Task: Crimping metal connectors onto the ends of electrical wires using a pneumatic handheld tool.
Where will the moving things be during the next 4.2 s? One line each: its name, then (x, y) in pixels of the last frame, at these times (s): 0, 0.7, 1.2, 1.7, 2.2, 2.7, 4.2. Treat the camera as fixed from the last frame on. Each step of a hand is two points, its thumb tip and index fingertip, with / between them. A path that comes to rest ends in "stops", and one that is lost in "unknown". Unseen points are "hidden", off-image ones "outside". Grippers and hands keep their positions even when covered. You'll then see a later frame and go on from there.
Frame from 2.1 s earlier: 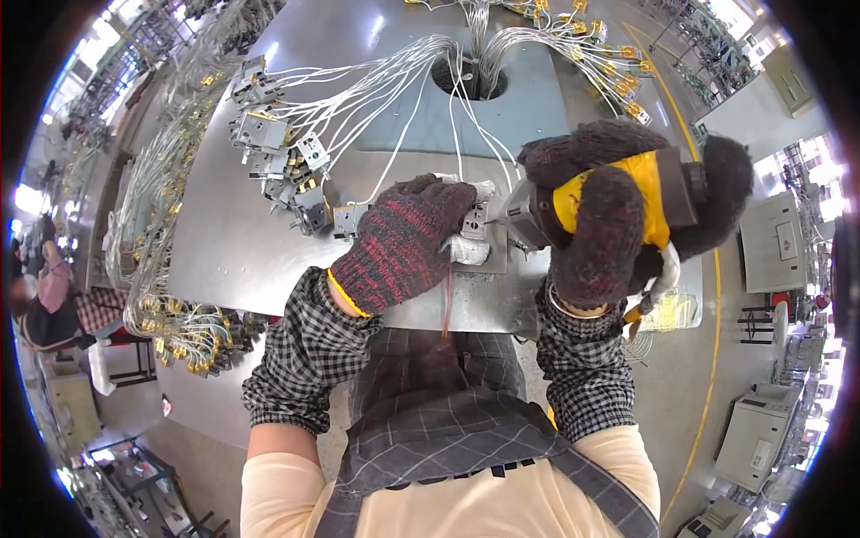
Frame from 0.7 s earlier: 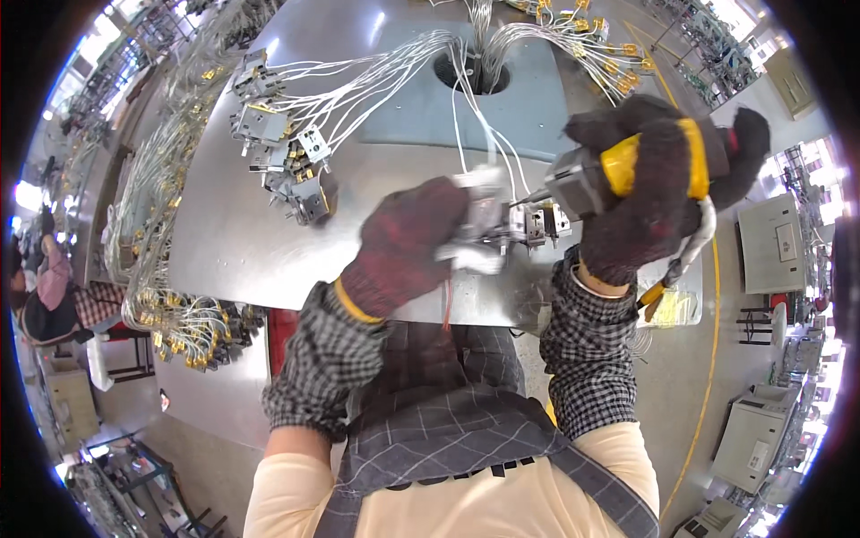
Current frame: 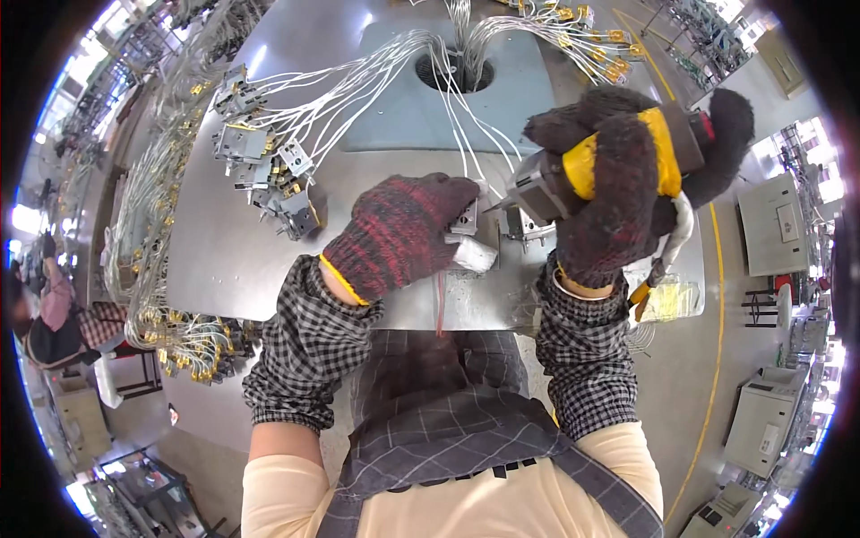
yellow-taped handheld power tool: (605, 164) (575, 166) stops
left hand: (475, 258)/(471, 192) (326, 184)/(310, 131) (330, 203)/(326, 144) (258, 134)/(247, 78) (321, 212)/(316, 147) (230, 167)/(258, 135) (379, 288)/(399, 242)
right hand: (630, 125)/(728, 105) (604, 137)/(659, 73) (563, 136)/(649, 62) (562, 148)/(633, 75) (585, 148)/(587, 94) (585, 154)/(624, 93) (536, 141)/(631, 71)

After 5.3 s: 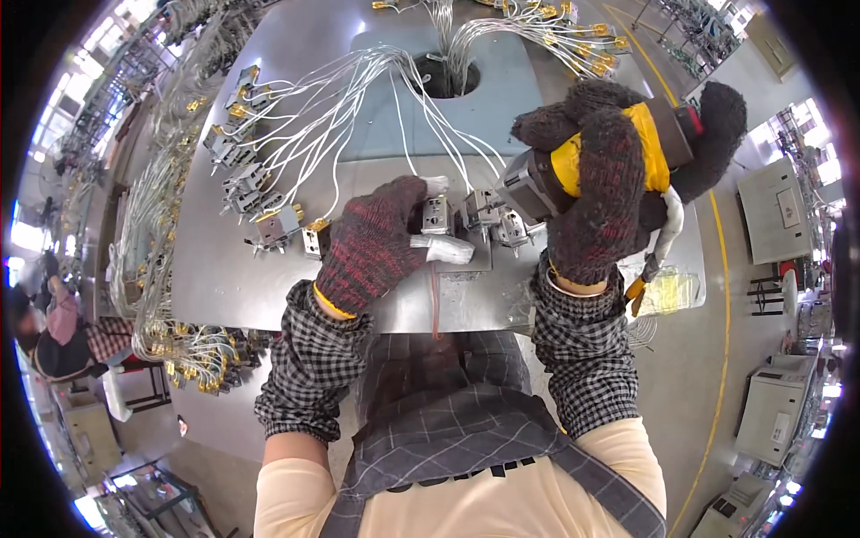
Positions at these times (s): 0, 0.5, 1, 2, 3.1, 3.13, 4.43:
yellow-taped handheld power tool: (605, 159) (562, 162) (559, 166) (560, 163) (563, 161) (562, 161) (574, 165)
left hand: (464, 259)/(428, 191) (478, 261)/(444, 194) (340, 274)/(325, 211) (338, 249)/(335, 196) (250, 178)/(271, 162) (252, 179)/(270, 165) (276, 205)/(281, 160)
right hand: (642, 142)/(707, 85) (603, 137)/(664, 61) (609, 142)/(616, 58) (606, 118)/(546, 75) (582, 136)/(542, 90) (579, 135)/(542, 88) (662, 132)/(555, 86)

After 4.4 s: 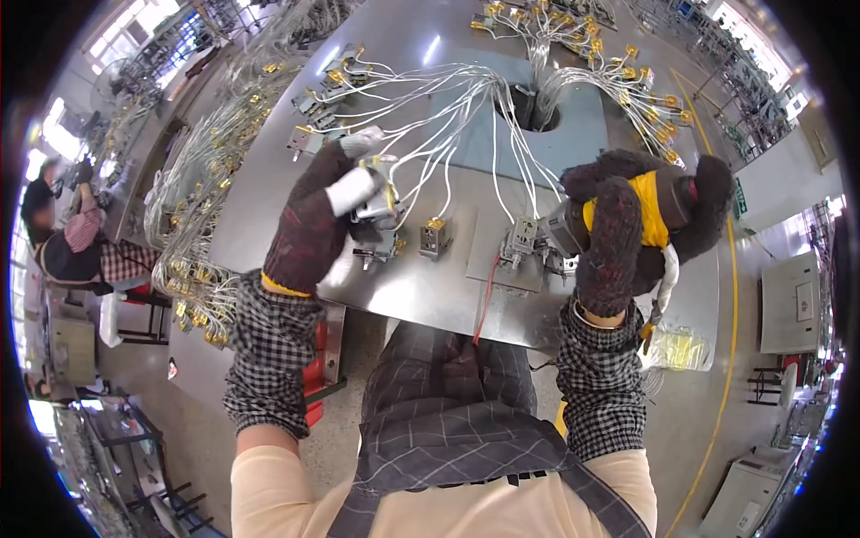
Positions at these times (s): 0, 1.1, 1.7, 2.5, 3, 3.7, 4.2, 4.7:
yellow-taped handheld power tool: (632, 211) (670, 211) (644, 214) (629, 210) (681, 214) (630, 206) (623, 205) (621, 204)
metal switch block with white lead: (521, 238) (556, 252) (550, 256) (550, 256) hidden hidden hidden hidden
metal switch block with white lead: (433, 238) (505, 230) (511, 236) (513, 239) (562, 262) hidden hidden hidden
metal switch block with white lead: (378, 247) (378, 247) (378, 247) (439, 243) (527, 228) (516, 236) stops
metal switch block with white lead: hidden hidden hidden hidden hidden (421, 237) (419, 242) (419, 219)
left hand: (363, 178)/(374, 140) (521, 266)/(519, 204) (518, 273)/(519, 212) (433, 272)/(451, 212) (523, 261)/(530, 201) (451, 276)/(463, 176) (405, 276)/(412, 214) (423, 231)/(412, 185)
right hand: (706, 198)/(631, 143) (704, 197)/(756, 174) (657, 185)/(729, 170) (616, 192)/(691, 141) (704, 197)/(763, 168) (634, 196)/(709, 146) (637, 188)/(692, 138) (637, 183)/(700, 146)

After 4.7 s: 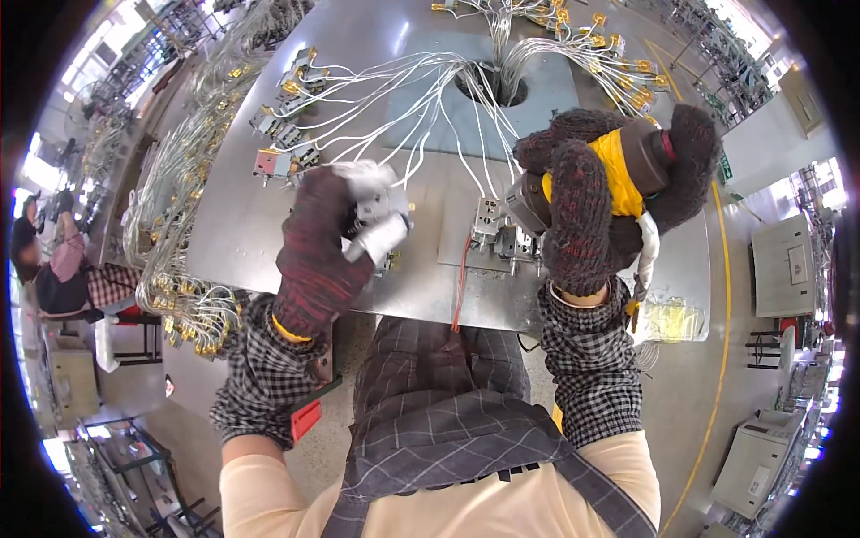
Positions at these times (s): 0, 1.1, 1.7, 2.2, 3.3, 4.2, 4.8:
yellow-taped handheld power tool: (597, 175) (607, 173) (605, 183) (593, 182) (605, 131) (596, 176) (656, 172)
metal switch block with white lead: (380, 208) (492, 214) (487, 217) (487, 217) (528, 209) hidden hidden
metal switch block with white lead: hidden (360, 220) (388, 259) (382, 247) (478, 212) (501, 217) (501, 217)
metal switch block with white lead: hidden hidden hidden hidden hidden (408, 212) (471, 202)
left hand: (390, 220)/(375, 174) (508, 262)/(488, 193) (393, 289)/(392, 227) (365, 265)/(376, 213) (474, 235)/(465, 195) (413, 238)/(421, 181) (468, 241)/(466, 178)
right hand: (611, 151)/(681, 108) (609, 166)/(699, 116) (607, 185)/(683, 122) (609, 159)/(660, 94) (562, 138)/(545, 92) (595, 141)/(618, 84) (681, 153)/(728, 114)

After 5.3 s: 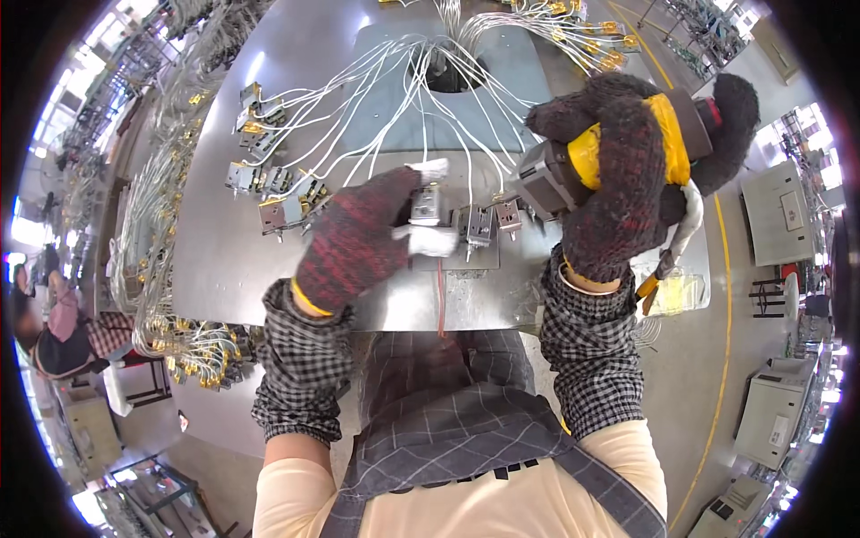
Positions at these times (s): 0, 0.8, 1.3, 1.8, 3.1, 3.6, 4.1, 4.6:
yellow-taped handheld power tool: (618, 151) (601, 153) (579, 160) (579, 160) (631, 148) (584, 153) (568, 156) (571, 163)
metal switch block with white lead: (426, 204) (470, 213) (462, 215) (462, 215) (500, 221) hidden hidden hidden
metal switch block with white lead: hidden hidden (361, 245) (369, 258) (458, 223) (463, 213) (453, 221) (453, 221)
metal switch block with white lead: hidden hidden hidden hidden (309, 233) (309, 233) (289, 210) (362, 217)
left hand: (459, 238)/(440, 173) (483, 249)/(464, 186) (382, 261)/(368, 191) (349, 280)/(363, 219) (478, 263)/(464, 190) (469, 247)/(464, 186) (316, 215)/(305, 169) (367, 253)/(370, 185)
right hand: (669, 150)/(713, 66) (617, 132)/(712, 74) (597, 135)/(691, 65) (600, 135)/(667, 68) (632, 122)/(693, 49) (590, 120)/(690, 53) (585, 123)/(679, 49) (580, 123)/(662, 40)

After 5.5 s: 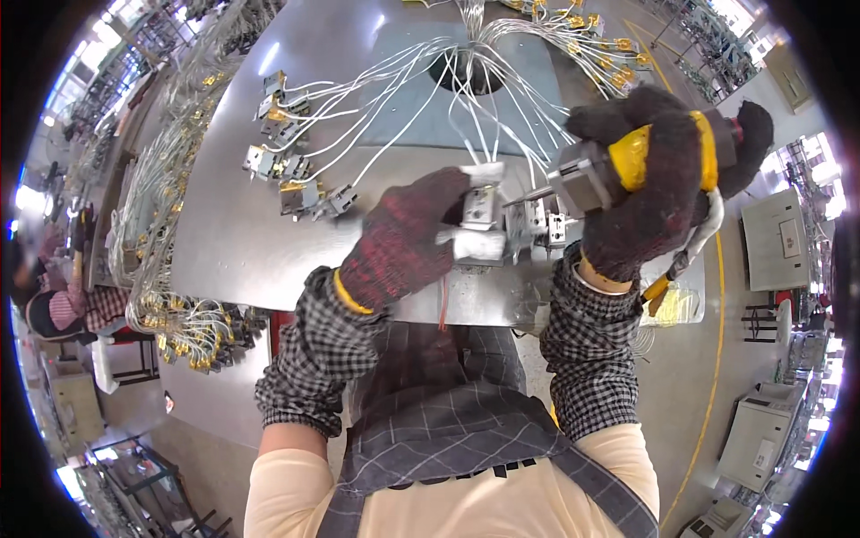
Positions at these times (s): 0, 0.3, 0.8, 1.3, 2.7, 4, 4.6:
yellow-taped handheld power tool: (645, 159) (597, 153) (529, 147) (597, 164) (574, 171) (638, 167) (575, 168)
metal switch block with white lead: (480, 208) (469, 211) (464, 217) (466, 216) (465, 211) (508, 253) (500, 248)
metal switch block with white lead: (339, 200) (339, 200) (339, 200) (339, 200) (368, 236) (475, 215) (463, 215)
left hand: (482, 245)/(471, 177) (473, 242)/(462, 186) (472, 253)/(460, 182) (486, 249)/(464, 191) (386, 226)/(378, 174) (477, 256)/(465, 187) (484, 253)/(461, 188)
right hand: (686, 141)/(727, 101) (617, 132)/(694, 73) (481, 141)/(559, 50) (531, 152)/(639, 79) (593, 142)/(572, 86) (666, 135)/(741, 114) (559, 85)/(669, 39)

